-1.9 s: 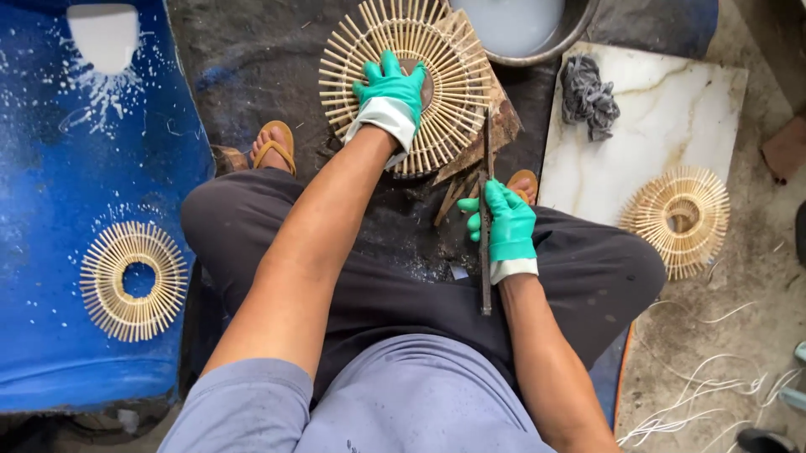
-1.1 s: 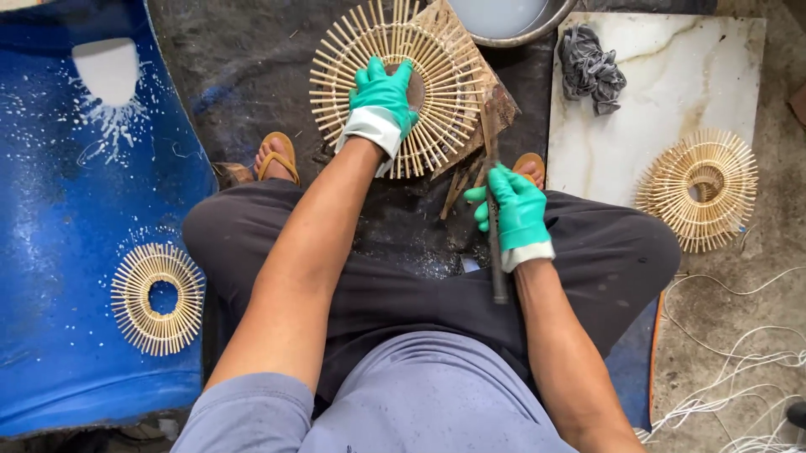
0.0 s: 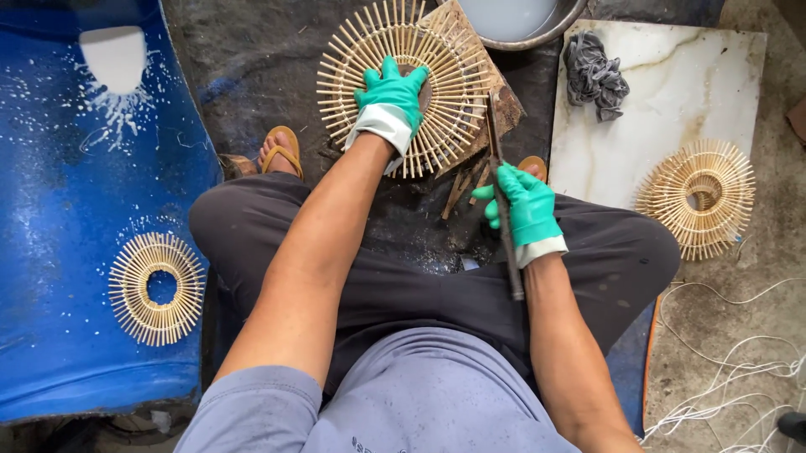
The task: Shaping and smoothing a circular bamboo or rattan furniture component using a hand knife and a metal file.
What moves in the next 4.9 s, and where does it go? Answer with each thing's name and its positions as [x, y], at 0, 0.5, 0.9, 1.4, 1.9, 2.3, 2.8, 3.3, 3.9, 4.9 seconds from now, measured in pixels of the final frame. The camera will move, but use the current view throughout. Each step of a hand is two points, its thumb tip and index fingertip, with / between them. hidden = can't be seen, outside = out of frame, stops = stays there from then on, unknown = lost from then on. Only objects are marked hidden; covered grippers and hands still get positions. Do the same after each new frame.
spoked rattan ring: [403, 87] [402, 94] [412, 85] [427, 84] [422, 71] [419, 75] [431, 72] [433, 71] [430, 63] [403, 118]
long dark metal knife: [502, 199] [504, 198] [506, 194] [504, 190] [504, 194] [498, 194] [503, 190] [502, 186] [501, 183] [481, 165]
left hand: [419, 107]/[426, 74] [413, 116]/[407, 63] [416, 118]/[412, 67] [411, 124]/[415, 75] [417, 98]/[408, 75] [416, 108]/[412, 78] [415, 120]/[419, 80] [402, 126]/[424, 80] [420, 117]/[424, 81] [363, 109]/[359, 99]
right hand: [509, 169]/[498, 166] [509, 170]/[499, 166] [508, 168]/[499, 163] [508, 164]/[500, 157] [505, 166]/[496, 164] [503, 167]/[493, 167] [508, 162]/[500, 155] [505, 161]/[498, 154] [503, 158]/[494, 153] [479, 151]/[475, 131]

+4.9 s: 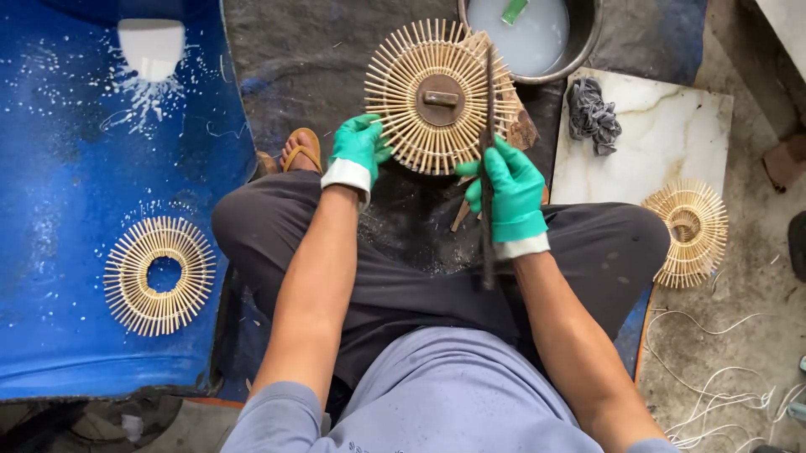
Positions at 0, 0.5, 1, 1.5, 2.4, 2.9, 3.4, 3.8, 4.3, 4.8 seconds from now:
spoked rattan ring: [440, 97] [440, 88] [478, 85] [648, 154] hidden hidden hidden [747, 264] stops
spoked rattan ring: [160, 276] [160, 276] [160, 276] [160, 276] [160, 276] [137, 283] [123, 305] [301, 51] [657, 101] [631, 93]
long dark metal knife: [487, 170] [470, 168] [607, 131] outside hidden hidden hidden [535, 149] [630, 225] [677, 233]
left hand: [379, 124]/[376, 115] [379, 121]/[379, 111] [388, 118]/[389, 107] [578, 141]/[581, 136] [247, 107]/[237, 94] [195, 292]/[156, 284] [199, 290]/[147, 285] [357, 175]/[331, 73] [535, 133]/[499, 64] [505, 112]/[497, 81]
right hand: [487, 155]/[483, 142] [474, 144]/[469, 133] [619, 79]/[628, 52] [598, 29]/[603, 19] [460, 46]/[444, 39] unknown

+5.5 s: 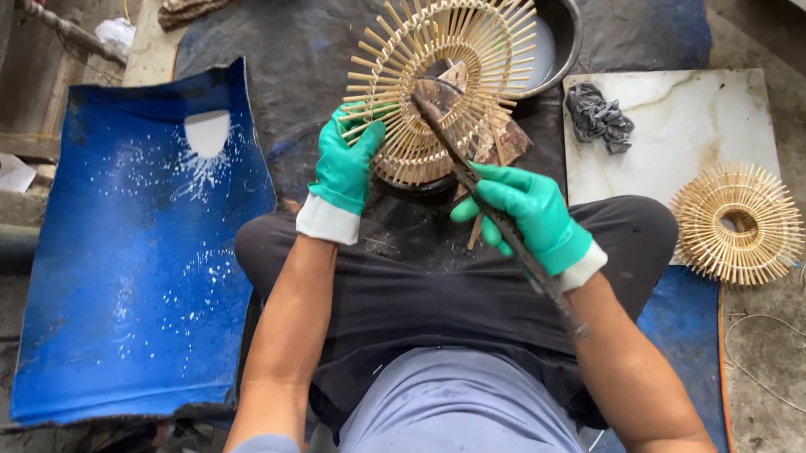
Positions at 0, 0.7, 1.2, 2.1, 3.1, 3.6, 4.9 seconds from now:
spoked rattan ring: [441, 86] [431, 93] [454, 87] [434, 86] [423, 99] stops
long dark metal knife: [497, 214] [512, 224] [498, 218] [492, 211] [486, 212] [497, 226] [482, 208]
left hand: [381, 123]/[373, 100] [365, 121]/[356, 102] [381, 128]/[368, 95] [376, 136]/[360, 105] [365, 139]/[355, 116] [355, 128]/[347, 106] [365, 137]/[346, 106]
right hand: [490, 181]/[471, 164] [485, 184]/[463, 169] [484, 187]/[463, 173] [481, 184]/[456, 170] [475, 179]/[454, 163] [472, 191]/[450, 174] [471, 178]/[450, 163]

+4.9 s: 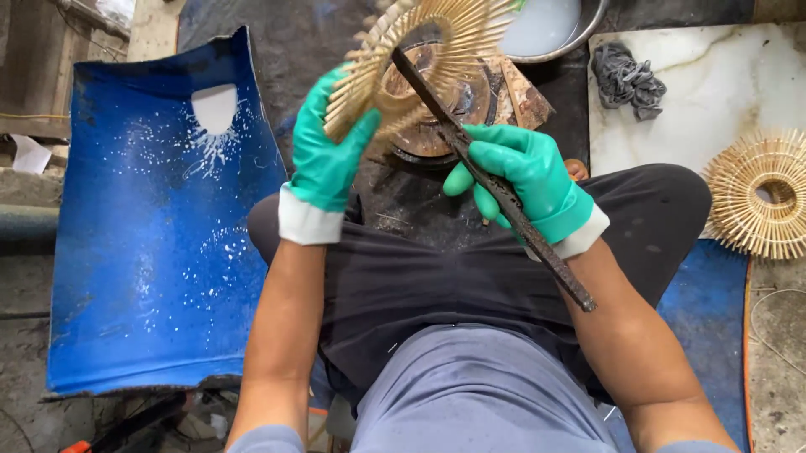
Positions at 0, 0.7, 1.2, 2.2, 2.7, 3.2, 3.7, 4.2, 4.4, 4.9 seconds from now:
spoked rattan ring: [421, 60] [424, 60] [407, 53] [409, 61] [408, 61] [398, 52] [418, 61] [427, 62] [398, 58] [395, 47]
left hand: [366, 107]/[346, 74] [360, 105]/[341, 72] [351, 106]/[337, 86] [349, 105]/[334, 85] [349, 105]/[335, 84] [345, 97]/[331, 75] [352, 102]/[342, 82] [358, 105]/[340, 72] [356, 112]/[332, 78] [340, 102]/[325, 84]
right hand: [480, 148]/[458, 132] [473, 160]/[450, 143] [476, 152]/[454, 136] [476, 153]/[453, 136] [474, 161]/[449, 146] [474, 149]/[451, 132] [480, 158]/[457, 145] [479, 154]/[454, 141] [483, 141]/[452, 131] [473, 150]/[447, 134]

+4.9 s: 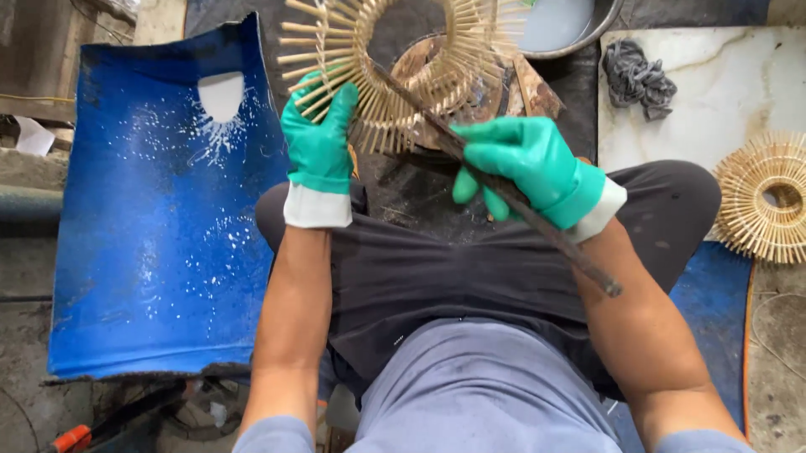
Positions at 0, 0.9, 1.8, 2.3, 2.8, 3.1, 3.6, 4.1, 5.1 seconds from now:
spoked rattan ring: [405, 44] [415, 48] [392, 78] [434, 165] [431, 172] [434, 179] [430, 186] [431, 176] [434, 176]
long dark metal knife: [495, 180] [503, 167] [586, 127] [528, 169] [509, 159] [512, 167] [501, 169] [502, 167] [529, 156]
round wooden turntable jig: [446, 96] [446, 96] [446, 96] [446, 96] [446, 96] [446, 96] [446, 96] [409, 95] [489, 37]
left hand: [349, 97]/[335, 79] [361, 103]/[337, 70] [344, 124]/[331, 108] [406, 203]/[419, 180] [389, 203]/[364, 189] [392, 208]/[368, 195] [428, 199]/[418, 169] [451, 172]/[446, 154] [443, 196]/[434, 151]
right hand: [483, 148]/[457, 132] [488, 129]/[460, 121] [573, 105]/[549, 84] [511, 145]/[507, 159] [484, 163]/[491, 165] [488, 167]/[495, 169] [480, 173]/[490, 177] [492, 176]/[507, 182] [527, 145]/[517, 158]

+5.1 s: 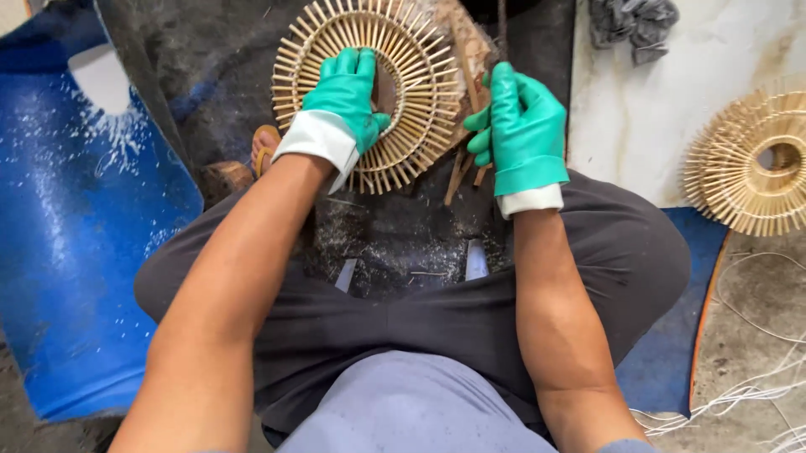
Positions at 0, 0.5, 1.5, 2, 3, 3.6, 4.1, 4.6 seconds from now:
spoked rattan ring: [368, 93] [359, 105] [353, 114] [356, 120] [354, 119] [350, 119] [356, 115] [356, 114]
long dark metal knife: [502, 82] [504, 208] [472, 233] [473, 235] [439, 215] [461, 232] [454, 213] [440, 208]
round wooden turntable jig: [379, 93] [359, 117] [349, 126] [351, 132] [342, 131] [342, 130] [350, 126] [352, 123]
left hand: [383, 124]/[366, 49] [373, 137]/[336, 82] [368, 135]/[350, 95] [366, 147]/[349, 99] [367, 146]/[342, 97] [345, 133]/[345, 92] [369, 139]/[343, 84] [363, 133]/[357, 82]
right hand: [502, 69]/[484, 80] [493, 174]/[502, 138] [466, 201]/[458, 182] [466, 200]/[458, 181] [426, 181]/[419, 161] [457, 201]/[454, 180] [450, 184]/[447, 161] [433, 178]/[430, 158]

